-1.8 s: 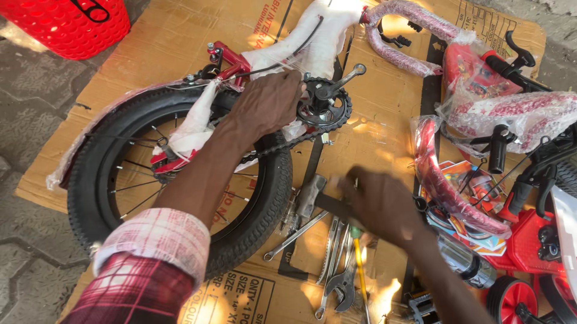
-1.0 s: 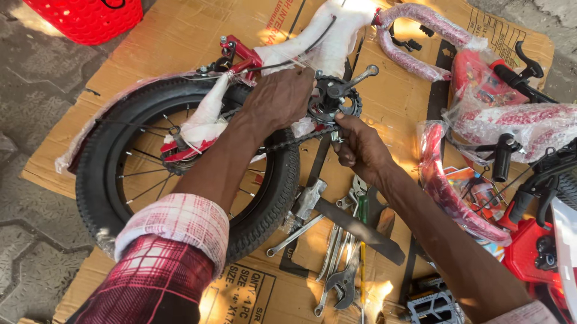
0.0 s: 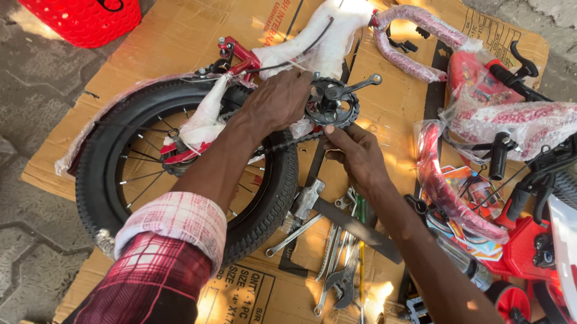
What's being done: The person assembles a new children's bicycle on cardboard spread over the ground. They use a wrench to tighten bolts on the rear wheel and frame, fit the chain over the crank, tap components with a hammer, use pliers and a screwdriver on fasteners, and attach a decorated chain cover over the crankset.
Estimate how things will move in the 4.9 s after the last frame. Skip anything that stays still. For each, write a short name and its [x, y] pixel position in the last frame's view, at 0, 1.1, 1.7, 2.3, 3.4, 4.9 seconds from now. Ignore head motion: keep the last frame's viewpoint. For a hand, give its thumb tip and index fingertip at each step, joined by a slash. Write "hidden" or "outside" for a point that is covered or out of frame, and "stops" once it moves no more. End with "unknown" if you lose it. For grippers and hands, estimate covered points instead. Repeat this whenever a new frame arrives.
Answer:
hammer with black handle: [341, 218] [327, 189] [332, 178] [327, 184] [337, 188] [345, 182]
left hand: [304, 90]/[301, 85] [321, 69]/[314, 76] [318, 64]/[313, 72] [317, 67]/[311, 77] [321, 63]/[310, 71] [316, 65]/[303, 81]
right hand: [333, 130]/[326, 133] [319, 202]/[334, 192] [332, 194]/[337, 183] [329, 197]/[333, 173] [337, 200]/[335, 168] [347, 194]/[345, 167]

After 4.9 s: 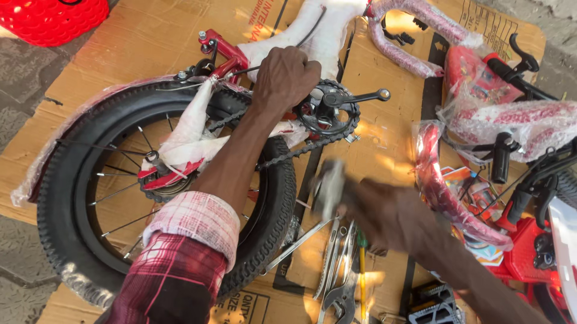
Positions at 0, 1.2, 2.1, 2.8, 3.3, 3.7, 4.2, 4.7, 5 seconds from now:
hammer with black handle: [343, 193] [328, 225] stops
children's bicycle frame with rear wheel and crank: [224, 133] [223, 123] [221, 125] [218, 122] [216, 126] stops
left hand: [307, 63]/[293, 80] [282, 73]/[282, 80] [289, 72]/[293, 83] [285, 64]/[283, 79] [290, 67]/[289, 72] [290, 64]/[290, 70] [290, 66]/[291, 73] [287, 63]/[283, 69] [288, 64]/[287, 73]
right hand: [344, 205]/[342, 175] [362, 128]/[352, 138] [354, 131]/[357, 132] [355, 127]/[361, 122] [355, 131]/[360, 127] [358, 126]/[357, 128] [363, 124]/[357, 136] [355, 127]/[355, 132] [363, 123]/[352, 139]

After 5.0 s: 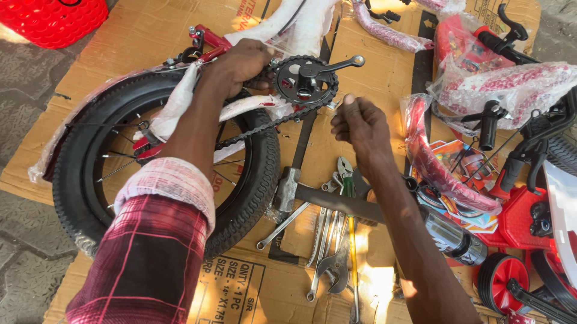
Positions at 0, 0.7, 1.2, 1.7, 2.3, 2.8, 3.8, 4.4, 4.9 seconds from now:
hammer with black handle: [318, 198] [318, 198] [318, 198] [316, 198] [298, 242] stops
silver groove-joint pliers: [328, 214] [328, 214] [328, 214] [328, 214] [328, 214] [328, 214] [361, 179] [355, 168] [350, 161]
right hand: [347, 99]/[339, 116] [297, 153]/[284, 141] [343, 146]/[339, 138] [336, 218]/[345, 197] [335, 163]/[353, 166] [339, 168]/[351, 155] [352, 178]/[350, 172] [375, 165]/[337, 152] [372, 160]/[332, 146]

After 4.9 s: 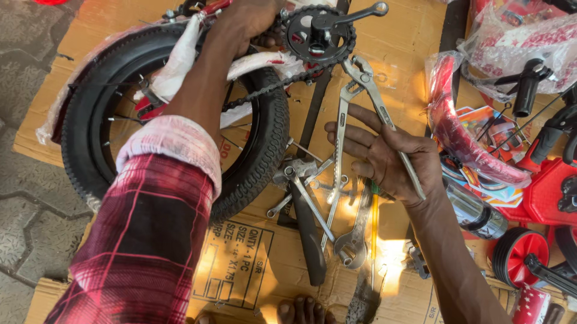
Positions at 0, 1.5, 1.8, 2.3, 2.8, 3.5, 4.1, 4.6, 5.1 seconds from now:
silver groove-joint pliers: [365, 126] [353, 172] [340, 181] [339, 178] [338, 179] [344, 183] stops
left hand: [286, 1]/[289, 15] [284, 0]/[288, 9] [286, 9]/[290, 11] [287, 4]/[295, 13] [289, 2]/[290, 16] outside/[282, 11] [381, 123]/[376, 106] [211, 78]/[185, 49] [231, 90]/[213, 68]
right hand: [390, 125]/[347, 110] [333, 182]/[331, 171] [331, 183]/[333, 167] [334, 188]/[324, 166] [326, 179]/[325, 162] [374, 123]/[373, 115] [371, 115]/[362, 111] [401, 144]/[405, 131] [575, 217]/outside

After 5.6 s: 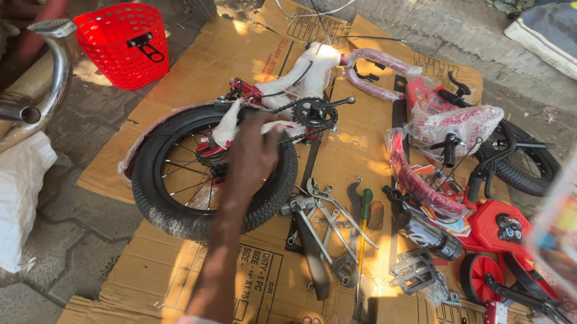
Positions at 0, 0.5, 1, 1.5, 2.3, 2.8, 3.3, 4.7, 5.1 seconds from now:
cartoon-printed chain cover: [446, 198] [333, 177] [308, 133] [281, 132] [271, 142] [280, 150] [270, 148] stops
left hand: [280, 132]/[273, 120] [281, 134]/[287, 123] [214, 133]/[211, 122] [216, 137]/[209, 130] [206, 152]/[203, 141] [218, 179]/[202, 171] [324, 159]/[313, 126] [307, 145]/[315, 121] [309, 142]/[316, 121]

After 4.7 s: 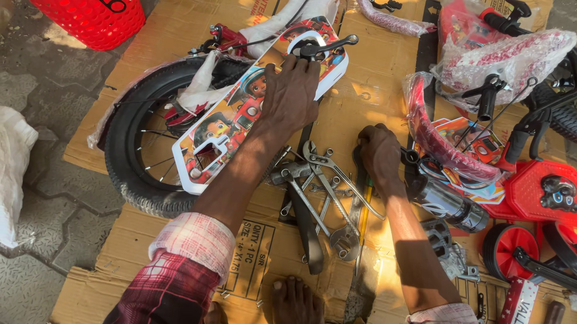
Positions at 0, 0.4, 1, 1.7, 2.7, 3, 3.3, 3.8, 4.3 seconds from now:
left hand: [303, 102]/[311, 72] [305, 98]/[312, 71] [305, 102]/[313, 73] [306, 104]/[311, 75] [331, 91]/[316, 71] [327, 87]/[316, 72] [329, 92]/[317, 69] stops
right hand: [362, 138]/[361, 137] [347, 109]/[347, 103] [342, 83]/[345, 79] [341, 85]/[342, 82] [343, 83]/[342, 79] [345, 82]/[347, 79] [344, 84]/[344, 79] stops

